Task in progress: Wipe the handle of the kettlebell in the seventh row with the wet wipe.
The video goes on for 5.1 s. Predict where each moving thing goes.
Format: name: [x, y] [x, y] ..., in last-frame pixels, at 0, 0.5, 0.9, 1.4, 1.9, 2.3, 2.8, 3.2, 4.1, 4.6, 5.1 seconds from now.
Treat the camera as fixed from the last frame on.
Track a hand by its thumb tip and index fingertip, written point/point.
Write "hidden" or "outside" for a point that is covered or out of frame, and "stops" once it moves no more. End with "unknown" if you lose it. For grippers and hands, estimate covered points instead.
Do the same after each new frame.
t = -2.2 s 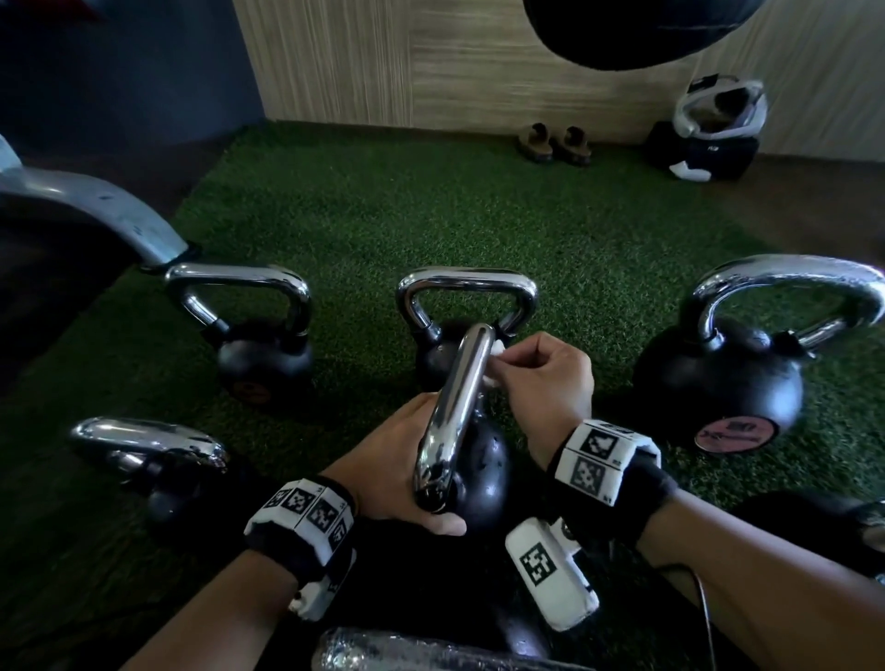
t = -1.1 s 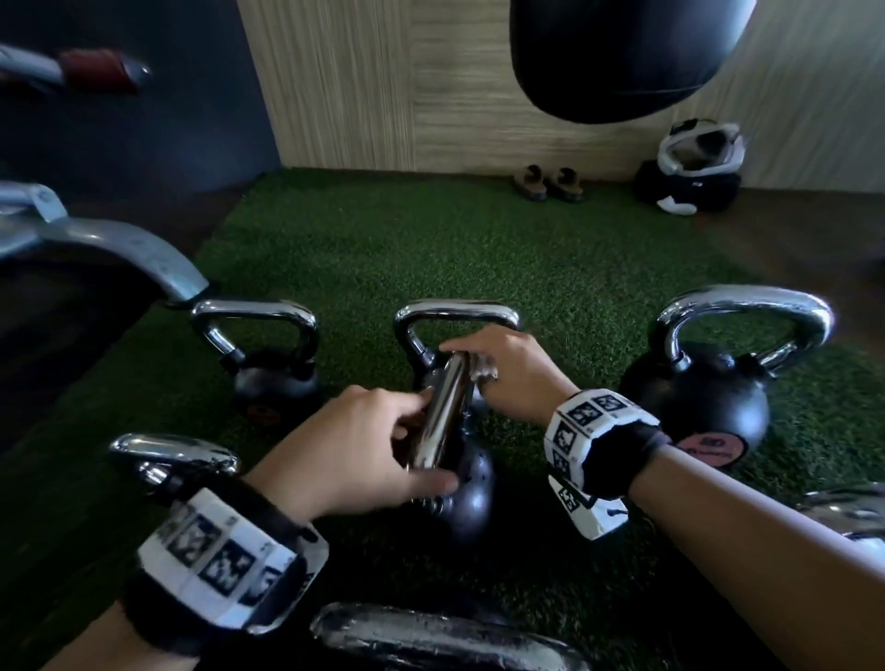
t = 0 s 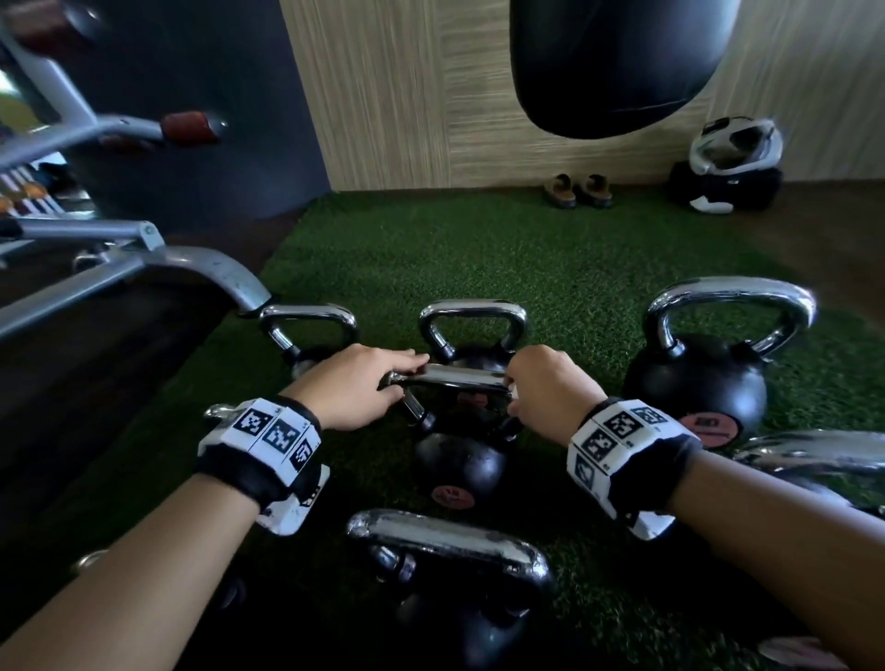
white wet wipe: [512, 392] [543, 434] [514, 511] [449, 552] [534, 574] [540, 618] [578, 581] [453, 507] [454, 533] [351, 519] [359, 574]
black kettlebell with chrome handle: [458, 440] [417, 447] stops
black kettlebell with chrome handle: [451, 588] [451, 588] [458, 587] [451, 584] [453, 587] [443, 591] [440, 602] [440, 602] [456, 601] [442, 587] [442, 588]
left hand: [403, 388]/[433, 349] [330, 515]/[378, 477] [415, 642]/[425, 549] [427, 650]/[430, 566] [428, 644]/[431, 547] [429, 651]/[436, 536] [368, 572]/[403, 529] [414, 468]/[458, 456] [438, 540]/[465, 509] [341, 520]/[354, 489] [358, 565]/[378, 557]
right hand: [520, 399]/[515, 389] [516, 470]/[519, 431] [516, 535]/[484, 477] [467, 565]/[430, 553] [549, 581]/[516, 560] [542, 622]/[544, 611] [581, 613]/[576, 571] [460, 522]/[480, 523] [493, 627]/[521, 595] [487, 617]/[506, 586] [489, 615]/[511, 589]

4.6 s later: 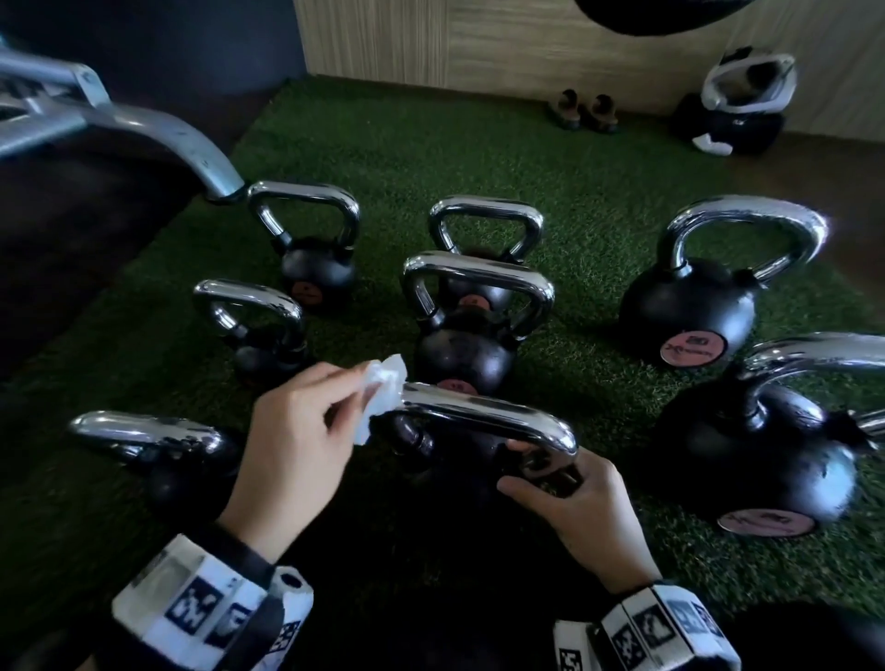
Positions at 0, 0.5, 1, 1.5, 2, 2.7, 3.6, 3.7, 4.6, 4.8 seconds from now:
white wet wipe: [380, 392] [376, 448] [409, 410] [446, 384] [448, 371] [456, 439] [450, 529] [442, 520] [497, 368] [537, 385]
black kettlebell with chrome handle: [467, 457] [467, 458] [478, 449] [469, 438] [466, 438] [475, 440] [475, 440] [473, 439] stops
left hand: [370, 391]/[383, 364] [375, 440]/[396, 433] [413, 419]/[410, 415] [451, 376]/[451, 384] [446, 365]/[448, 352] [453, 416]/[454, 397] [465, 529]/[471, 500] [463, 507]/[464, 478] [428, 407]/[466, 359] [432, 526]/[442, 402]
right hand: [502, 486]/[518, 463] [505, 485]/[521, 466] [523, 524]/[537, 501] [493, 471]/[492, 421] [482, 466]/[489, 412] [483, 466]/[489, 415] [482, 472]/[490, 418] [482, 468]/[489, 418] [510, 381]/[513, 356] [544, 391]/[550, 375]

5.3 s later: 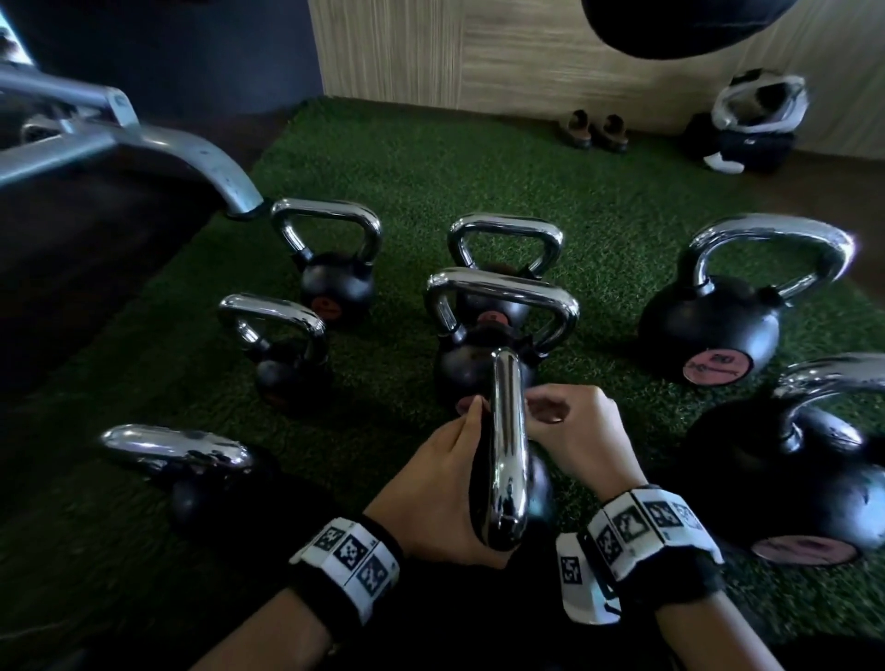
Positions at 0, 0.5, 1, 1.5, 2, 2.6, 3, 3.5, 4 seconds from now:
white wet wipe: [546, 391] [528, 380] [522, 362] [507, 421] [492, 480] [495, 519] [495, 515] [512, 447] [530, 380]
black kettlebell with chrome handle: [503, 459] [500, 448] [496, 442] [491, 433] [488, 431] [487, 455] [486, 455] [490, 458] [493, 460]
left hand: [523, 548]/[489, 403] [508, 530]/[495, 396] [498, 519]/[501, 394] [492, 508]/[499, 430] [482, 509]/[489, 447] [490, 547]/[499, 427] [483, 527]/[509, 443] [491, 551]/[509, 431] [485, 544]/[495, 411]
right hand: [515, 415]/[516, 401] [516, 390]/[519, 370] [539, 378]/[523, 350] [518, 429]/[512, 406] [494, 483]/[500, 459] [491, 495]/[474, 495] [483, 505]/[470, 490] [490, 467]/[507, 433] [514, 400]/[533, 398]

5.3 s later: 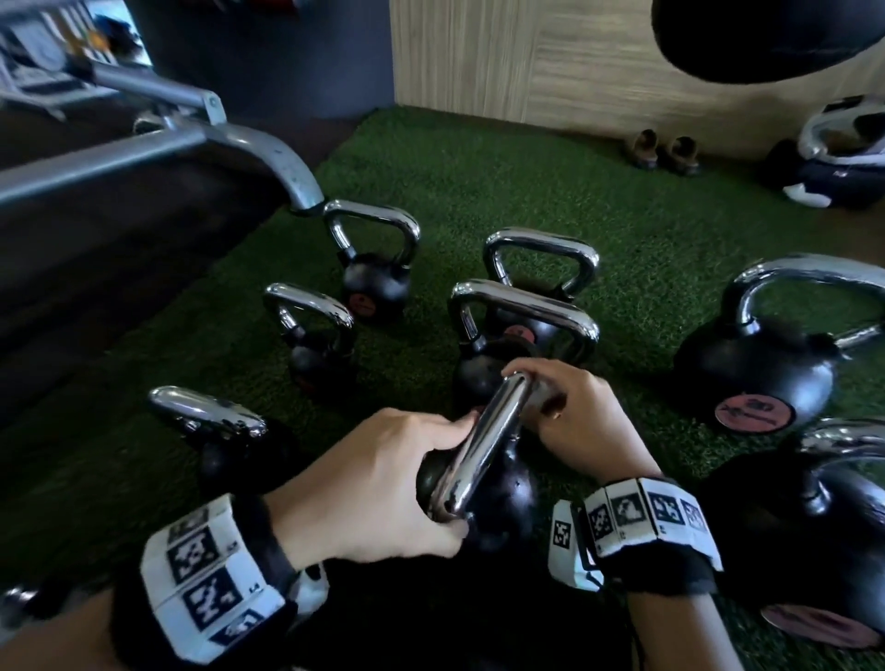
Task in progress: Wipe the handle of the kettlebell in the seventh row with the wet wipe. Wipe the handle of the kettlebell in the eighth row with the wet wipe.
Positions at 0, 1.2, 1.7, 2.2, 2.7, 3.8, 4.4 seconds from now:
white wet wipe: [542, 396] [665, 545] outside outside outside outside outside
black kettlebell with chrome handle: [483, 463] [457, 482] stops
left hand: [475, 532]/[494, 436] [336, 498]/[389, 461] outside/[359, 668] outside outside outside outside
right hand: [529, 414]/[503, 373] [644, 581]/[632, 508] outside outside outside outside outside

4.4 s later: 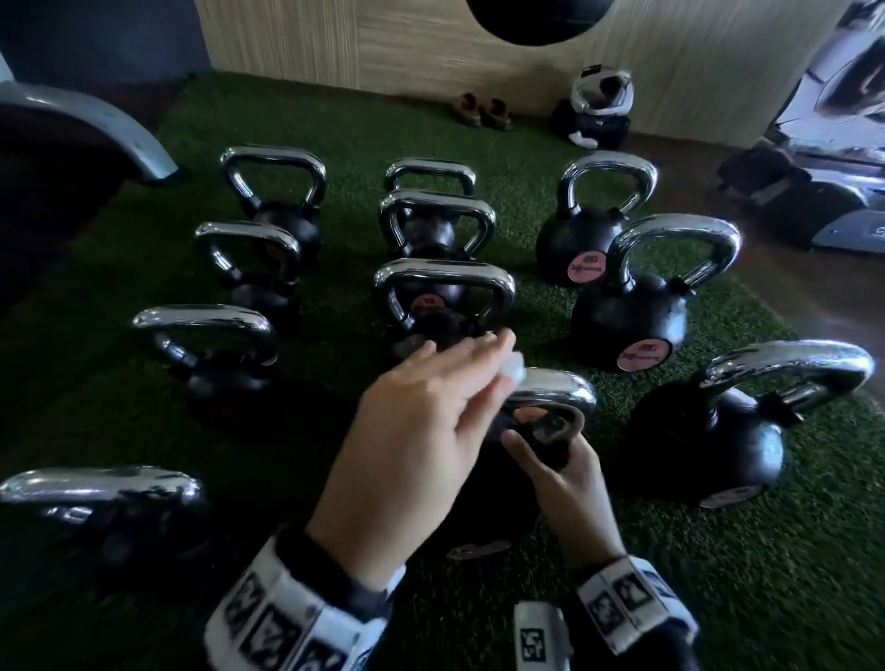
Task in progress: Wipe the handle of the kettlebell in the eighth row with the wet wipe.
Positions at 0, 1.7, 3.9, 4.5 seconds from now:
white wet wipe: [512, 368] [435, 376] [488, 504] [453, 442]
black kettlebell with chrome handle: [501, 459] [477, 441] [473, 436] [482, 444]
left hand: [505, 379]/[510, 336] [450, 379]/[439, 361] [496, 537]/[499, 490] [424, 450]/[448, 440]
right hand: [509, 437]/[520, 417] [543, 565]/[518, 509] [494, 441]/[495, 437] [456, 478]/[473, 406]

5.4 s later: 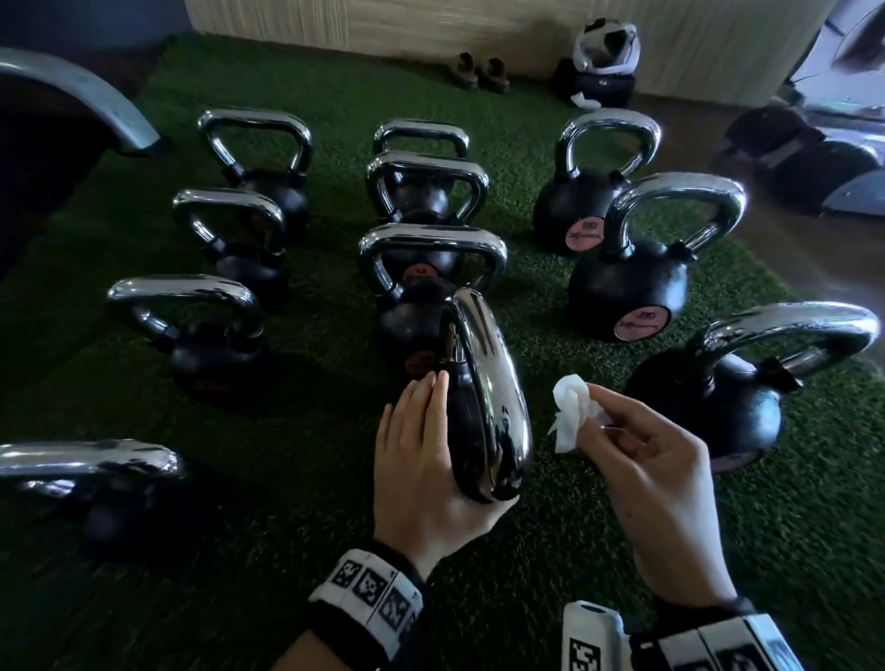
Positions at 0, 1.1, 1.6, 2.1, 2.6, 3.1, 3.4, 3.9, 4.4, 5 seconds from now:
white wet wipe: [571, 411] hidden [499, 329] [473, 453] [472, 459] [471, 465] [490, 394] [502, 351] hidden hidden
left hand: [523, 472]/[444, 383] [460, 401]/[468, 353] [456, 400]/[469, 368] [468, 410]/[451, 405] [443, 430]/[452, 404] [429, 403]/[458, 397] [429, 392]/[445, 379] [429, 416]/[446, 379] [426, 393]/[443, 366] [410, 337]/[413, 325]
right hand: [575, 424]/[583, 389] [507, 337]/[504, 305] [520, 348]/[511, 307] [469, 468]/[481, 422] [473, 447]/[450, 433] [472, 450]/[437, 439] [486, 410]/[455, 380] [489, 368]/[472, 334] [496, 329]/[501, 330] [492, 352]/[492, 341]

